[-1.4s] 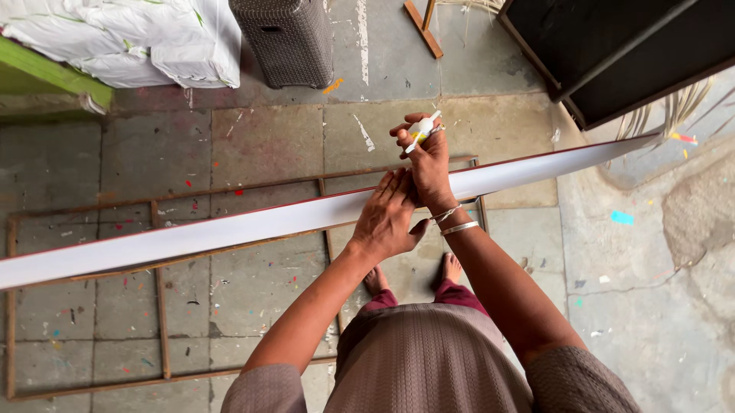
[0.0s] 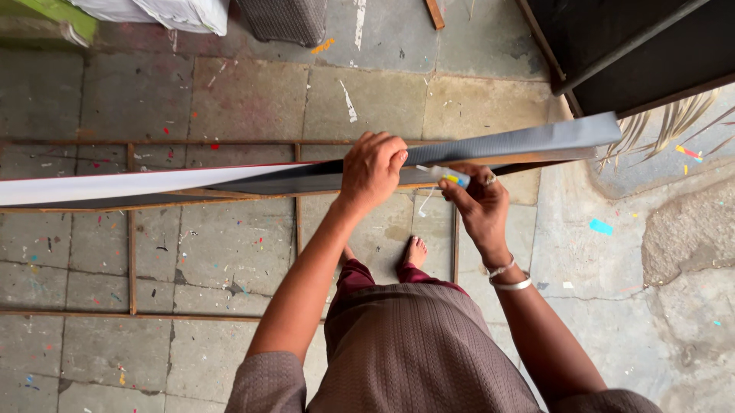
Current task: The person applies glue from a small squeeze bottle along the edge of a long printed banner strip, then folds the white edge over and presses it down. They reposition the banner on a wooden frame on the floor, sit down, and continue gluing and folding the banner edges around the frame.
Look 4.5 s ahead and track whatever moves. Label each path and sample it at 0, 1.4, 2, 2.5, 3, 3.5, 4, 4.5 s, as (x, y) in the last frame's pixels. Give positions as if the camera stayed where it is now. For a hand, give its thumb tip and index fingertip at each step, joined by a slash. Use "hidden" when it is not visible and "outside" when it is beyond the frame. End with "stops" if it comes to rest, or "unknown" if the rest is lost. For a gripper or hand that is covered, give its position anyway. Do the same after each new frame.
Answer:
small white glue squeeze bottle: (449, 177) (506, 166) (540, 167) (604, 169) (580, 173) (441, 170) (533, 164) (625, 163)
long white-edged banner on wooden frame: (310, 179) (322, 174) (327, 173) (326, 173) (324, 174) (319, 171) (327, 171) (333, 169)
left hand: (404, 151)/(401, 152) (403, 145)/(399, 148) (399, 144)/(395, 148) (399, 145)/(395, 150) (395, 147)/(391, 152) (399, 142)/(395, 146) (399, 143)/(394, 148) (433, 164)/(409, 141)
right hand: (445, 184)/(454, 173) (495, 169)/(508, 157) (528, 168)/(546, 159) (591, 167)/(612, 161) (569, 169)/(588, 161) (432, 172)/(440, 158) (525, 167)/(540, 155) (630, 167)/(627, 165)

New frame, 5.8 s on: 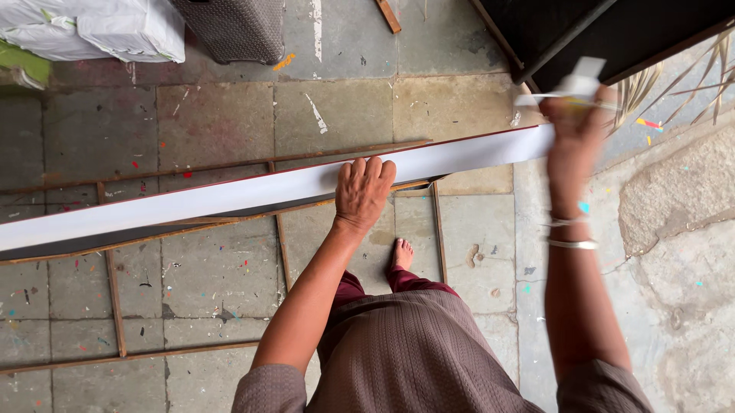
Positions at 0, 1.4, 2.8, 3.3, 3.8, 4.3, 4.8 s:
small white glue squeeze bottle: (580, 87) (517, 79) (506, 83) (427, 101) (489, 89) (478, 99) (475, 95)
long white-edged banner on wooden frame: (293, 187) (301, 189) (296, 192) (297, 191) (308, 180) stops
left hand: (383, 173)/(380, 176) (378, 171)/(380, 176) (407, 194)/(391, 157) (426, 192)/(414, 150) (373, 178)/(375, 151) (424, 185)/(403, 149) (441, 173)/(449, 138)
right hand: (559, 108)/(591, 88) (505, 83)/(523, 79) (493, 91)/(515, 82) (424, 112)/(445, 101) (483, 99)/(501, 81) (467, 107)/(483, 103) (464, 102)/(480, 98)

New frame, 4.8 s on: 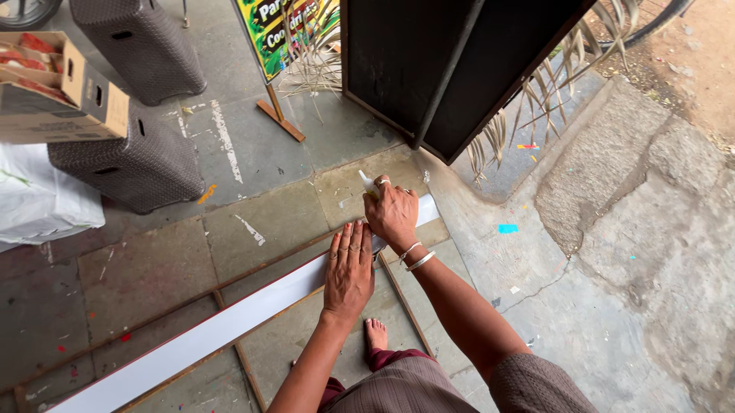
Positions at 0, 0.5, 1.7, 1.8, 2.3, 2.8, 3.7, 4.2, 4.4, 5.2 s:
small white glue squeeze bottle: (372, 187) (376, 182) (323, 190) (289, 209) (286, 196) (309, 197) (89, 331) outside outside outside
long white-edged banner on wooden frame: (253, 311) (221, 326) (156, 362) (151, 359) (100, 383) outside outside outside outside outside
left hand: (369, 258)/(362, 228) (298, 295)/(291, 267) (217, 346)/(171, 325) (224, 338)/(179, 318) (146, 354)/(124, 330) outside outside outside outside outside
right hand: (366, 195)/(377, 188) (371, 191)/(383, 180) (318, 200)/(327, 191) (285, 219)/(295, 210) (283, 207)/(294, 197) (296, 199)/(300, 201) (84, 343)/(88, 327) outside outside outside

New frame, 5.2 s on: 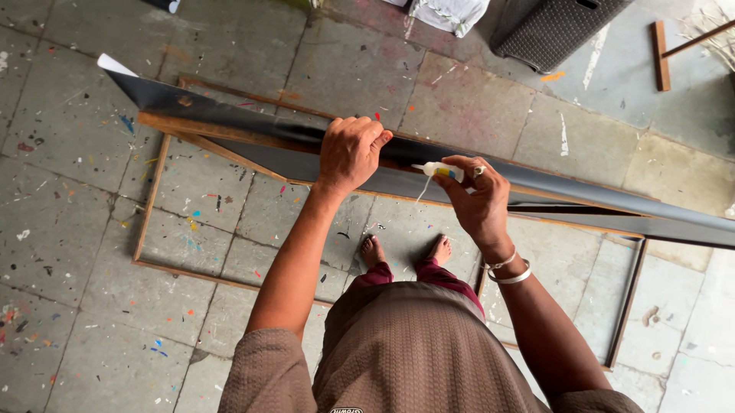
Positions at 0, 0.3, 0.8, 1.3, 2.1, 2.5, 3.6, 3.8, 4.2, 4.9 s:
small white glue squeeze bottle: (444, 172) (474, 181) (536, 196) (601, 210) (697, 237) (667, 236) (451, 163) (420, 152) (474, 157) (591, 195)
left hand: (393, 132)/(374, 141) (394, 134)/(372, 143) (391, 135)/(372, 145) (385, 133)/(366, 143) (382, 131)/(359, 143) (382, 130)/(359, 144) (394, 123)/(377, 130) (397, 121)/(379, 129) (398, 119)/(376, 131) (393, 149)/(395, 158)
right hand: (434, 178)/(444, 161) (467, 184)/(476, 169) (528, 198)/(540, 187) (592, 209)/(605, 199) (690, 234)/(707, 225) (659, 233)/(675, 231) (442, 167)/(449, 151) (413, 158)/(417, 141) (481, 163)/(484, 147) (587, 199)/(581, 180)

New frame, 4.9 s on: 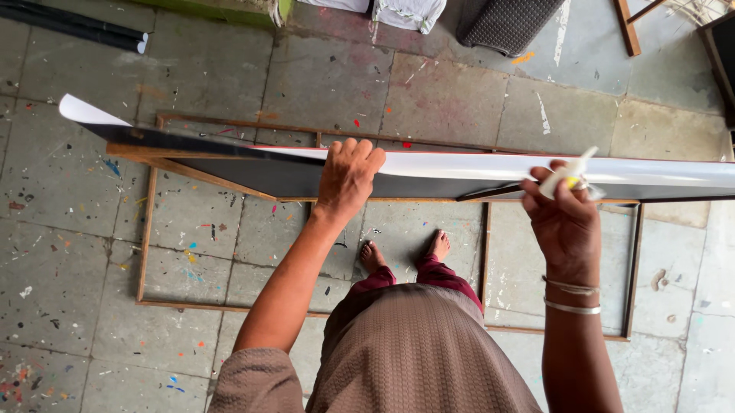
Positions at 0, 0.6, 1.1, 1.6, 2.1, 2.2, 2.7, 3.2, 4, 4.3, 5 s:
small white glue squeeze bottle: (567, 177) (403, 117) (403, 119) (525, 130) (598, 136) (590, 136) (585, 134) (594, 131) (613, 129) (611, 126) (594, 132)
long white-edged banner on wooden frame: (408, 173) (414, 175) (424, 180) (446, 189) (449, 189) (454, 190) (484, 190) (489, 194) (452, 188) (454, 186) (478, 190)
left hand: (368, 159)/(371, 167) (373, 164)/(371, 175) (381, 174)/(373, 147) (362, 171)/(348, 154) (348, 166)/(331, 140) (348, 165)/(333, 135) (474, 176)/(476, 141) (568, 177)/(564, 139) (392, 166)/(371, 136) (331, 161)/(291, 140) (553, 222)/(547, 172)
right hand: (564, 182)/(556, 163) (398, 126)/(408, 114) (404, 127)/(411, 117) (523, 140)/(536, 135) (590, 141)/(605, 135) (584, 141)/(600, 135) (575, 138)/(593, 135) (581, 140)/(596, 135) (598, 133)/(617, 131) (597, 132)/(617, 129) (583, 136)/(599, 135)

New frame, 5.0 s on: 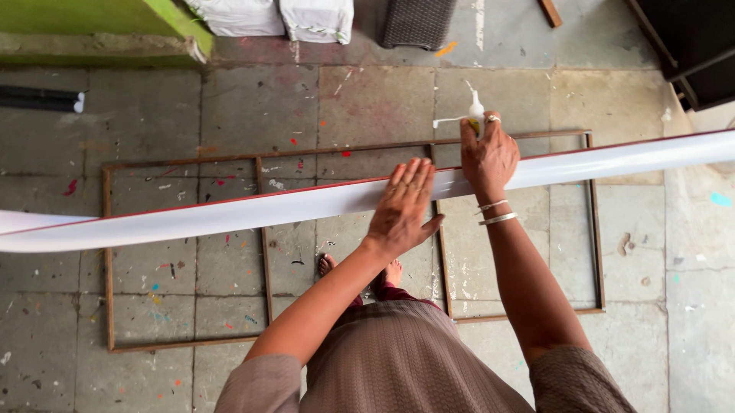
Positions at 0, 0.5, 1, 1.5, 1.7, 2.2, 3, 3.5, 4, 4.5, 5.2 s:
small white glue squeeze bottle: (477, 116) (497, 97) (521, 104) (430, 114) (319, 130) (220, 153) (166, 205) (53, 227) (58, 230) (154, 225) (285, 217)
long white-edged banner on wooden frame: (373, 194) (355, 189) (328, 198) (280, 220) (270, 217) (267, 212) (175, 221) (153, 226) (149, 231) (163, 229) (175, 225)
left hand: (446, 214)/(428, 165) (344, 191)/(353, 162) (206, 218)/(190, 186) (211, 232)/(167, 204) (207, 232)/(169, 200) (202, 231)/(175, 195) (41, 221)/(41, 223) (48, 212)/(59, 208) (47, 215)/(59, 210) (45, 216)/(57, 212) (44, 216)/(53, 211)
right hand: (466, 121)/(484, 118) (484, 102)/(501, 101) (504, 102)/(519, 105) (420, 109)/(428, 105) (309, 133)/(315, 123) (212, 163)/(217, 152) (168, 218)/(162, 194) (52, 235)/(48, 219) (58, 238)/(50, 220) (155, 230)/(147, 216) (280, 216)/(287, 206)

